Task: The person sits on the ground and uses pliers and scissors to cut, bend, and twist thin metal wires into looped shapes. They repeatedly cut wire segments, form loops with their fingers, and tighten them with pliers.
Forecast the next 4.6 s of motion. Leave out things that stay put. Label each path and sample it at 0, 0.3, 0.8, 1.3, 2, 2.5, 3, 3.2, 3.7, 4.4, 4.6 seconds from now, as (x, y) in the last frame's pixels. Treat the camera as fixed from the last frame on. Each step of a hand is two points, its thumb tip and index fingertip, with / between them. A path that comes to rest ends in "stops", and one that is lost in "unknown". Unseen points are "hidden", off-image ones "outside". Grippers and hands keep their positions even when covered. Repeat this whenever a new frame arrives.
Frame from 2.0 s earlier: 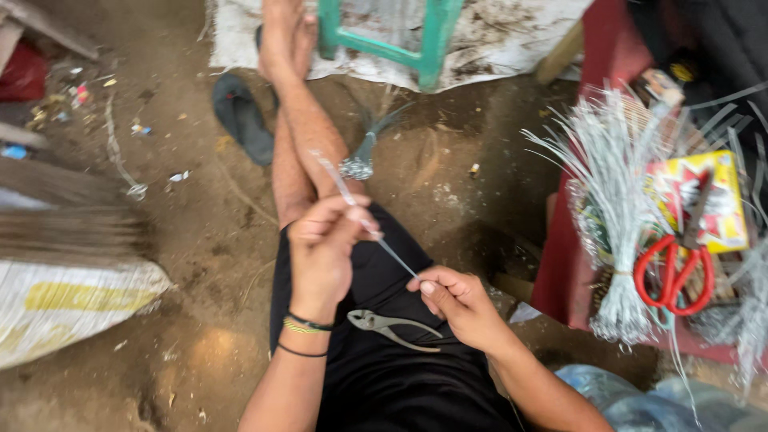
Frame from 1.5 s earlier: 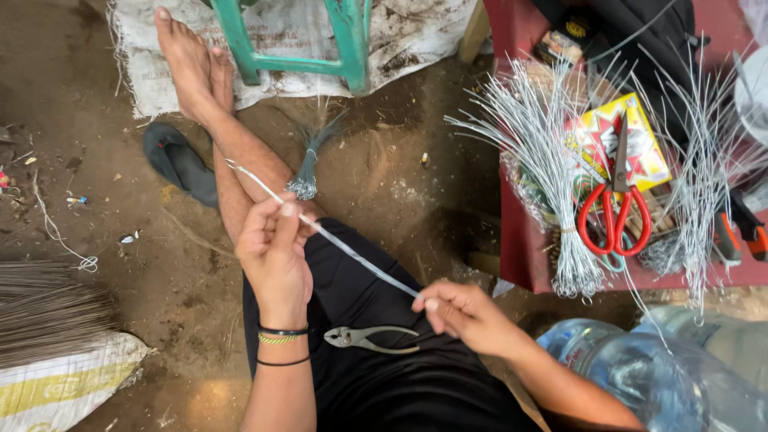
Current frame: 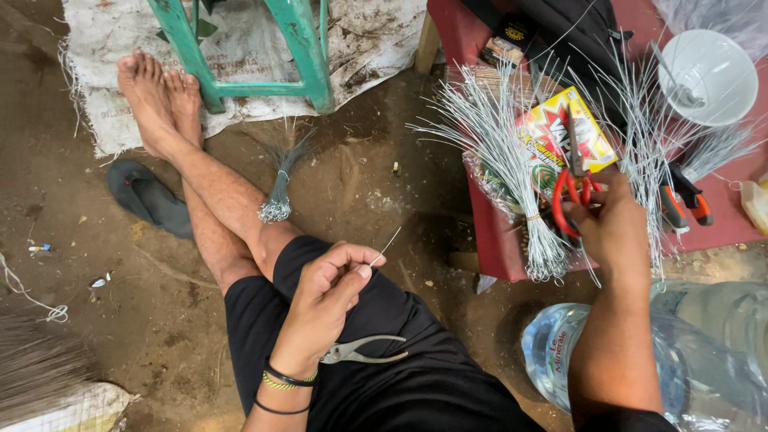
red-handled scissors: (575, 178) (623, 178) (442, 280) (402, 312) (413, 336) (421, 331) (570, 180) (562, 181) (569, 194) stops
thin looped metal wire: (374, 259) (370, 255) (362, 266) (373, 291) (380, 325) (389, 312) (333, 297) (393, 304) (462, 242) hidden hidden
left hand: (369, 270)/(380, 263) (365, 268)/(377, 257) (355, 278)/(364, 270) (363, 300)/(369, 293) (370, 337)/(394, 299) (376, 318)/(394, 284) (256, 218)/(231, 182) (331, 209)/(314, 177) (437, 179)/(422, 146) (468, 254)/(470, 242) (471, 258)/(468, 239)
right hand: (572, 206)/(598, 180) (611, 206)/(650, 183) (438, 317)/(415, 260) (389, 347)/(375, 291) (403, 345)/(389, 323) (408, 342)/(402, 315) (559, 198)/(596, 174) (555, 197)/(582, 172) (499, 320)/(479, 293) (693, 207)/(720, 190) (532, 328)/(527, 321)

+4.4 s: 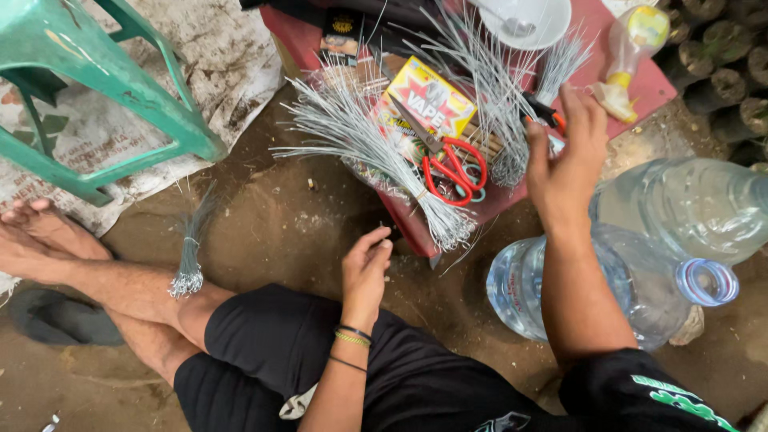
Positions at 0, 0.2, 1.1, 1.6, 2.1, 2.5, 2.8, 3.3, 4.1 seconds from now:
thin looped metal wire: hidden hidden hidden (520, 231) (621, 188) (653, 137) (576, 104) hidden hidden
left hand: (385, 245)/(385, 231) (390, 248)/(382, 230) (295, 283)/(294, 273) (294, 283)/(294, 272) (293, 282)/(293, 272) (291, 281)/(291, 271) (288, 280)/(289, 270) stops
right hand: (543, 133)/(557, 110) (459, 295)/(452, 291) (440, 285)/(446, 270) (478, 254)/(487, 244) (567, 226)/(571, 220) (584, 208)/(583, 204) (568, 172)/(566, 167) (489, 115)/(490, 102) outside

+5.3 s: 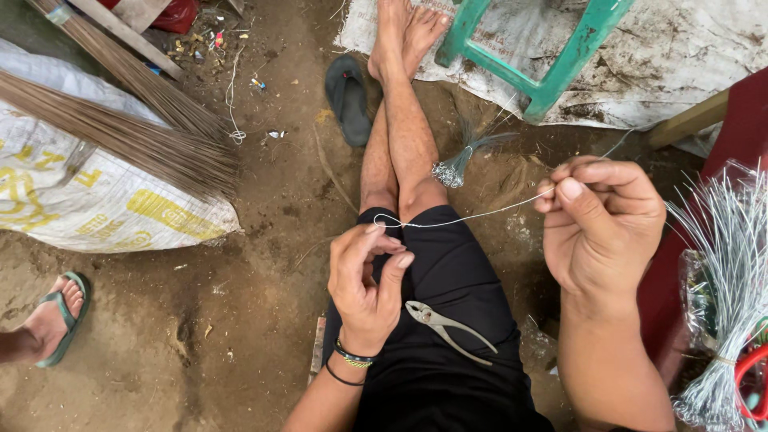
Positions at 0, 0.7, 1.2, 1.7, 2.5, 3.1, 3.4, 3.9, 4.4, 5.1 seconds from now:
gray metal pliers: (442, 325) (442, 325) (428, 316) (472, 292) (460, 271) (453, 267) (447, 262) (439, 260) (435, 257) (434, 267)
thin looped metal wire: (504, 209) (444, 219) (457, 208) (474, 216) (482, 229) (498, 226) (473, 197) (436, 211) (427, 207) (432, 222)
left hand: (406, 253)/(378, 228) (389, 235)/(382, 234) (396, 237)/(398, 239) (410, 247)/(404, 246) (434, 270)/(424, 265) (415, 269)/(414, 267) (423, 269)/(420, 257) (405, 257)/(402, 247) (416, 259)/(410, 251) (403, 265)/(408, 261)
right hand: (568, 186)/(582, 185) (529, 224)/(543, 212) (441, 341)/(436, 308) (459, 301)/(462, 295) (447, 268)/(457, 252) (442, 269)/(447, 254) (438, 270)/(450, 266) (435, 271)/(445, 266) (431, 270)/(441, 262) (428, 276)/(432, 263)

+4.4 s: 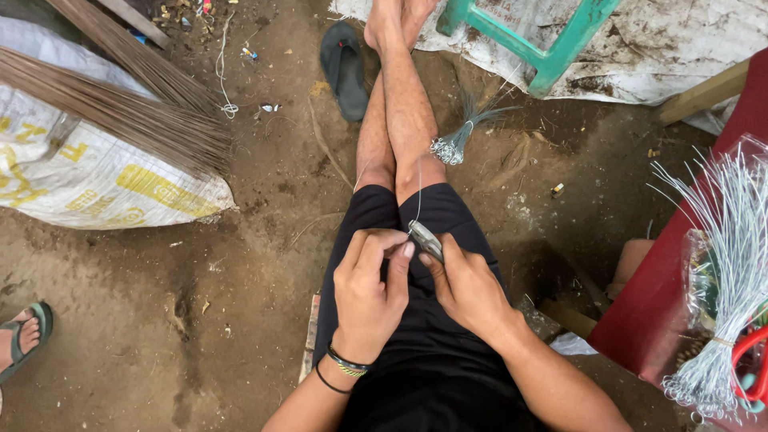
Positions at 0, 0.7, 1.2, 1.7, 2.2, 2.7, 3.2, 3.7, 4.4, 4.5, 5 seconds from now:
gray metal pliers: (430, 244) (429, 254) (423, 250) (426, 254) (430, 256) (437, 257) (434, 258) (439, 259) (433, 257) (442, 285) (450, 290)
thin looped metal wire: (420, 192) (426, 208) (424, 204) (400, 223) (399, 219) (403, 206) (403, 202) (408, 203) (401, 226) (407, 227) (415, 231)
left hand: (408, 247)/(402, 238) (396, 253)/(400, 248) (401, 247)/(396, 238) (395, 255)/(400, 253) (397, 256)/(404, 253) (412, 262)/(408, 253) (415, 259)/(413, 250) (413, 262)/(407, 249) (407, 274)/(422, 269) (414, 279)/(427, 276) (436, 290)/(435, 289)
right hand: (425, 257)/(435, 249) (421, 263)/(426, 250) (418, 261)/(427, 251) (419, 266)/(422, 250) (422, 267)/(423, 246) (432, 269)/(430, 248) (429, 268)/(433, 250) (431, 268)/(437, 252) (438, 279)/(440, 255) (445, 300)/(449, 273) (463, 268)/(453, 244)

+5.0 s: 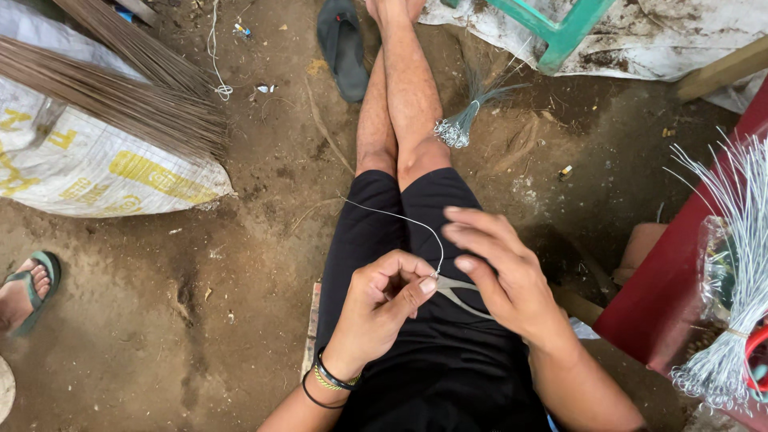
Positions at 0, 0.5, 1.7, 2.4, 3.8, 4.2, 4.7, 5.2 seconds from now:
thin looped metal wire: (410, 221) (420, 211) (412, 236) (433, 203) (467, 207) (475, 193) (457, 189) (458, 210)
left hand: (432, 282)/(431, 281) (417, 265)/(418, 265) (374, 237)/(384, 214) (422, 191)/(424, 187) (327, 133)/(308, 133) (164, 233)/(104, 225) (431, 210)/(430, 174) (456, 226)/(448, 192)
right hand: (460, 259)/(449, 234) (445, 258)/(441, 250) (421, 261)/(419, 258) (442, 234)/(436, 225) (502, 216)/(502, 200) (506, 229)/(504, 214) (494, 240)/(496, 226) (488, 223)/(490, 207)

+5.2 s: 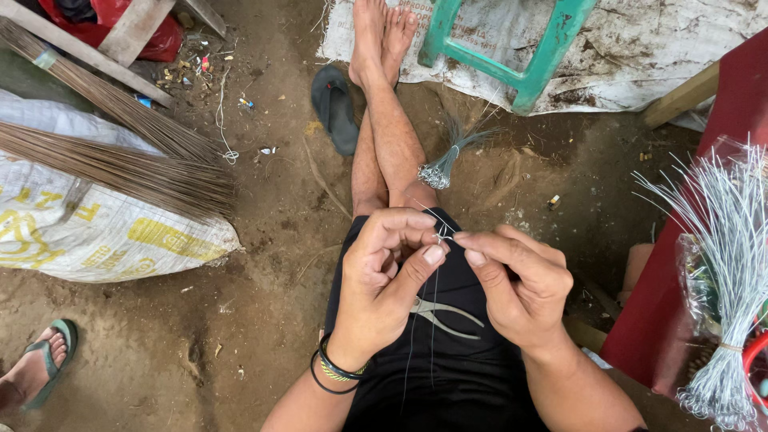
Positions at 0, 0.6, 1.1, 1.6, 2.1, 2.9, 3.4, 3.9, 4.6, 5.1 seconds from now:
thin looped metal wire: (439, 238) (442, 236) (426, 214) (420, 213) (426, 220) (427, 244) (427, 252) (427, 278) (431, 251) (425, 266)
left hand: (439, 252)/(429, 222) (440, 248)/(432, 234) (424, 225)/(407, 215) (426, 217)/(410, 225) (439, 260)/(431, 232) (429, 251)/(416, 238) (435, 259)/(425, 232) (432, 282)/(425, 265) (419, 276)/(421, 268) (425, 275)/(422, 261)
right hand: (468, 247)/(466, 233) (467, 250)/(462, 235) (430, 252)/(438, 220) (433, 235)/(436, 219) (441, 233)/(444, 220) (436, 254)/(444, 243) (443, 258)/(447, 255) (450, 276)/(450, 276) (440, 263)/(446, 255) (434, 273)/(439, 267)

